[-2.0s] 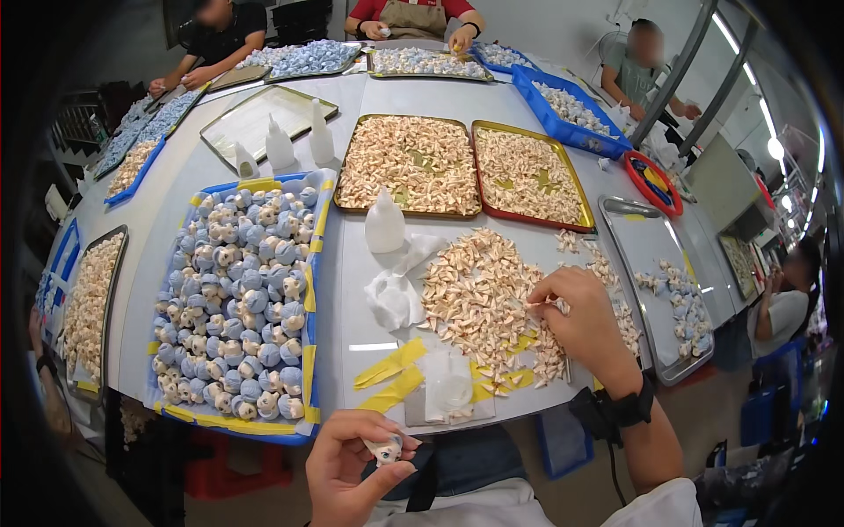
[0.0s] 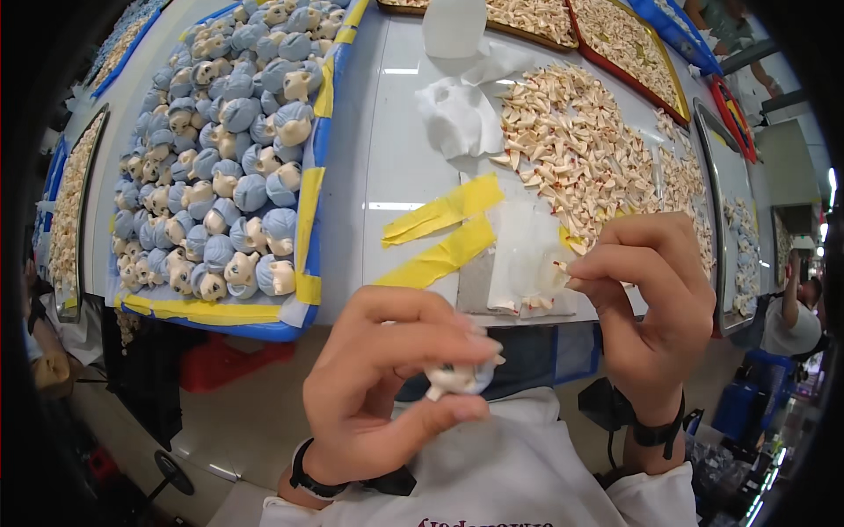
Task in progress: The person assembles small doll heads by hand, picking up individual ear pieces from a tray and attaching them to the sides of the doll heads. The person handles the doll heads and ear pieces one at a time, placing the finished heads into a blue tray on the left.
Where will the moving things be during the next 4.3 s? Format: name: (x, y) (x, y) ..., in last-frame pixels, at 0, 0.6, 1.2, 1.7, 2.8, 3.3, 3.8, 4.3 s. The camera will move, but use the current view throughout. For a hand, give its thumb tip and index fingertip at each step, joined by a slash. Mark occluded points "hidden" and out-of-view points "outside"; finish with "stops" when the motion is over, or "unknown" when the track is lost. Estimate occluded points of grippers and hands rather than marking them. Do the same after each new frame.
blue-haired doll head: (459, 375) (511, 381) (555, 388) (743, 260) hidden hidden hidden hidden
small beige doll ear: (562, 266) (538, 389) (575, 384) hidden hidden hidden hidden hidden
blue-haired doll head: hidden hidden hidden hidden (201, 231) (199, 227) (424, 354) (499, 385)
small beige doll ear: hidden hidden hidden hidden hidden hidden (555, 272) (546, 417)
left hand: (496, 430)/(456, 347) (542, 451)/(498, 336) (556, 402)/(565, 352) (222, 224)/(198, 173) (208, 238)/(201, 207) (195, 230)/(197, 205) (442, 457)/(428, 369) (529, 445)/(501, 355)
right hand: (595, 276)/(598, 269) (543, 382)/(578, 372) (566, 431)/(577, 314) (739, 266)/(742, 249) (726, 235)/(725, 228) (704, 232)/(710, 219) (586, 269)/(593, 252) (533, 422)/(579, 388)

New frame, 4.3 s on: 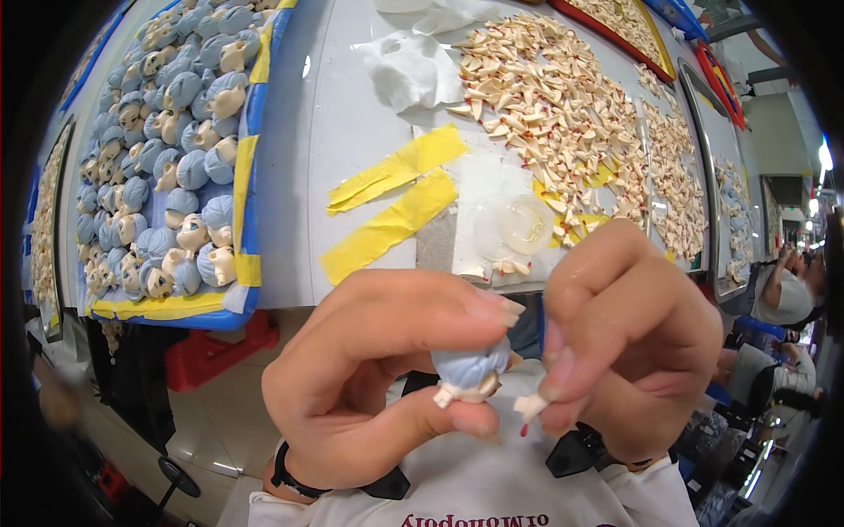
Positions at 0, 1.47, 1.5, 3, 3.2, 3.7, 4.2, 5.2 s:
blue-haired doll head: (470, 369) (439, 338) (443, 338) (447, 350) (464, 355) (468, 366) (506, 355) hidden
small beige doll ear: (530, 407) (391, 320) (395, 321) hidden (420, 351) (429, 380) hidden hidden
small beige doll ear: hidden hidden hidden (545, 225) (544, 225) (501, 361) (530, 347) hidden
left hand: (510, 442)/(469, 331) (476, 457)/(405, 372) (476, 456)/(406, 373) (477, 426)/(442, 313) (486, 442)/(451, 314) (486, 450)/(436, 320) (514, 387)/(494, 331) (161, 279)/(140, 236)
right hand: (514, 413)/(571, 371) (666, 196)/(665, 183) (667, 195)/(666, 182) (581, 231)/(580, 219) (583, 236)/(585, 225) (515, 352)/(534, 355) (498, 432)/(516, 274) (698, 231)/(698, 222)

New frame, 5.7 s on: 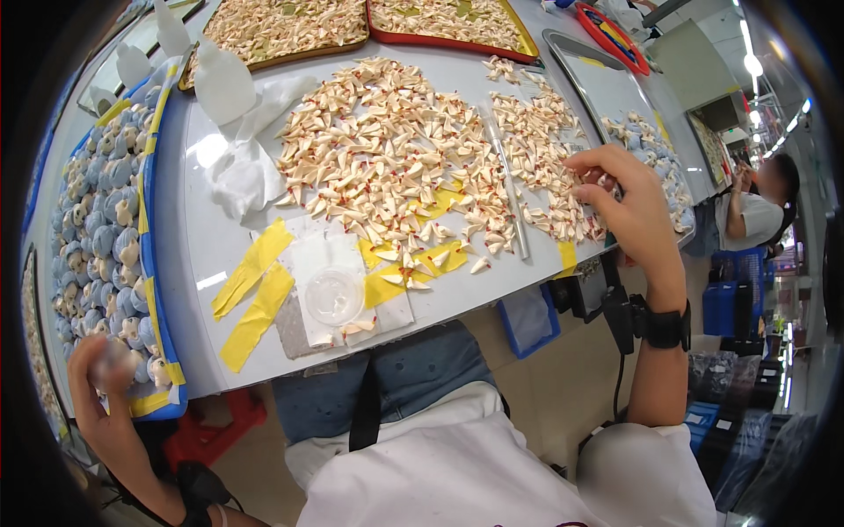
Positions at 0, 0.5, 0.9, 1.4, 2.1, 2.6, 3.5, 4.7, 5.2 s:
blue-haired doll head: (113, 365) (81, 406) (211, 442) (239, 404) (277, 390) (324, 425) (281, 397) (282, 405) (271, 403)
small beige doll ear: hidden hidden hidden (388, 253) (362, 302) (323, 454) hidden hidden hidden
small beige doll ear: hidden hidden hidden hidden hidden hidden hidden (422, 286) (393, 258)
left hand: (111, 364)/(98, 347) (70, 399)/(67, 378) (216, 479)/(184, 421) (261, 441)/(228, 363) (277, 421)/(273, 342) (360, 460)/(320, 407) (335, 426)/(258, 366) (293, 460)/(273, 368) (290, 458)/(268, 370)
right hand: (588, 191)/(586, 175) (597, 166)/(599, 155) (588, 215)/(589, 201) (399, 262)/(401, 232) (368, 311)/(371, 282) (310, 458)/(334, 432) (388, 350)/(392, 308) (419, 298)/(439, 260) (398, 266)/(405, 241)

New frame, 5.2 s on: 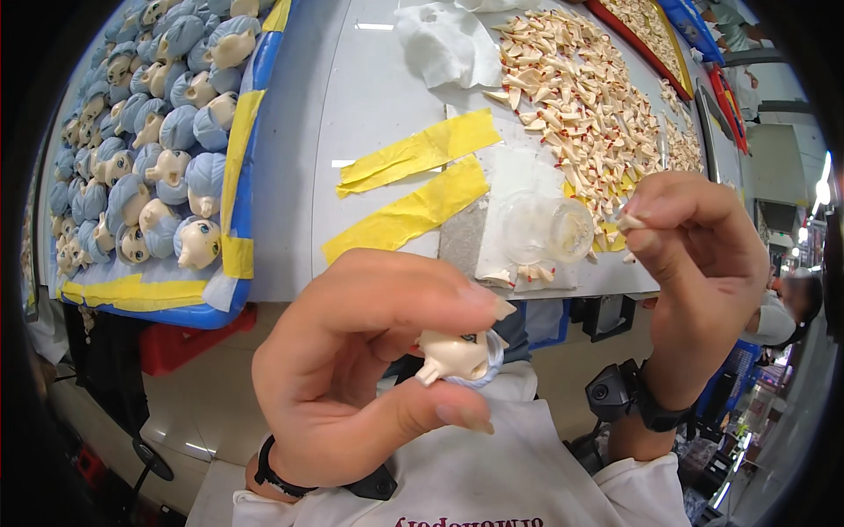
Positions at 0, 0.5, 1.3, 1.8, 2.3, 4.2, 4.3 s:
blue-haired doll head: (462, 356) (503, 351) (567, 368) (733, 265) hidden hidden hidden
small beige doll ear: (630, 223) (624, 252) (589, 358) hidden hidden hidden hidden
blue-haired doll head: hidden hidden hidden hidden (148, 196) (497, 389) (507, 392)
left hand: (499, 449)/(447, 299) (537, 446)/(483, 284) (561, 412)/(559, 330) (149, 253)/(125, 180) (141, 210)/(145, 165) (553, 460)/(494, 366) (552, 460)/(500, 369)
right hand: (630, 233)/(655, 215) (614, 267)/(638, 250) (552, 436)/(594, 295) (729, 263)/(735, 250) (689, 220)/(692, 212) (630, 392)/(674, 338) (627, 398)/(670, 343)

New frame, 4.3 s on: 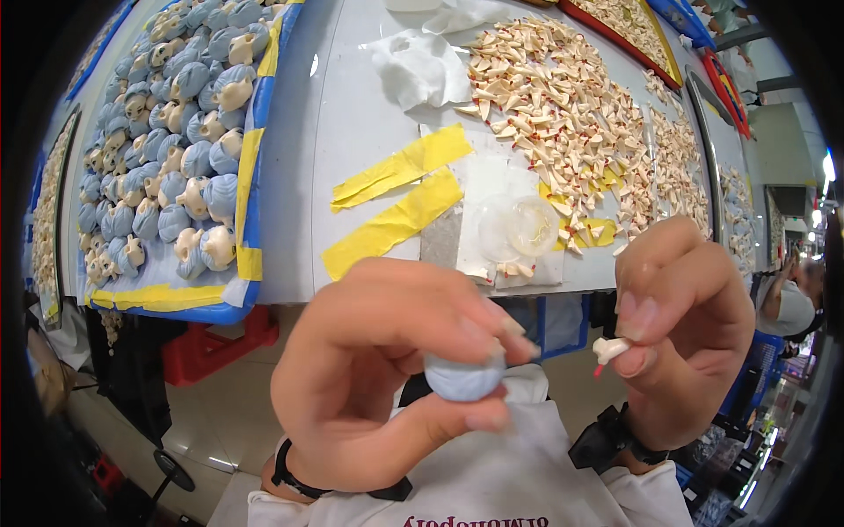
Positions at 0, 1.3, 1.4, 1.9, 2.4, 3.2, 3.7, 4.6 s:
blue-haired doll head: (464, 372) (490, 382) (460, 374) (434, 333) (450, 372) (469, 346) (475, 372) hidden
small beige doll ear: (608, 350) (489, 384) (480, 386) (394, 343) (406, 339) (428, 333) (438, 378) hidden
small beige doll ear: hidden hidden hidden (590, 199) (621, 215) (578, 320) (503, 373) hidden
left hand: (515, 441)/(454, 350) (507, 385)/(489, 335) (502, 409)/(452, 328) (505, 408)/(420, 301) (494, 444)/(445, 342) (486, 411)/(435, 284) (501, 437)/(448, 328) (178, 206)/(161, 167)
right hand: (593, 383)/(641, 329) (535, 351)/(549, 366) (609, 307)/(632, 315) (615, 200)/(617, 186) (629, 219)/(643, 198) (573, 323)/(615, 304) (507, 379)/(543, 346) (726, 231)/(727, 214)

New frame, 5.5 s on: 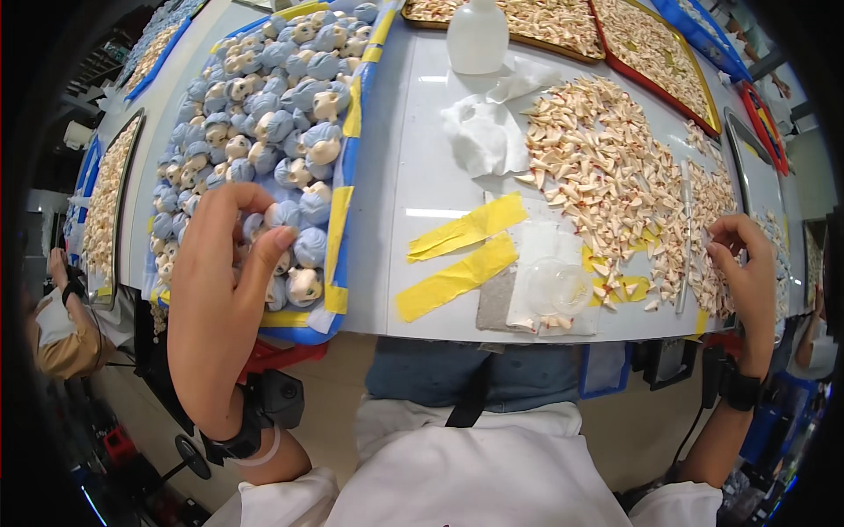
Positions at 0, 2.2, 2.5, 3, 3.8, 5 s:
blue-haired doll head: (256, 228) (503, 379) (522, 402) (520, 398) (470, 349) (470, 381)
small beige doll ear: hidden (555, 417) (546, 417) (544, 399) hidden hidden
left hand: (276, 234)/(264, 222) (520, 453)/(503, 343) (521, 446)/(510, 368) (522, 424)/(505, 371) (491, 390)/(447, 300) (480, 442)/(458, 344)
right hand: (720, 245)/(724, 238) (552, 411)/(591, 390) (523, 430)/(579, 407) (524, 406)/(567, 391) (681, 263)/(689, 253) (732, 247)/(726, 236)

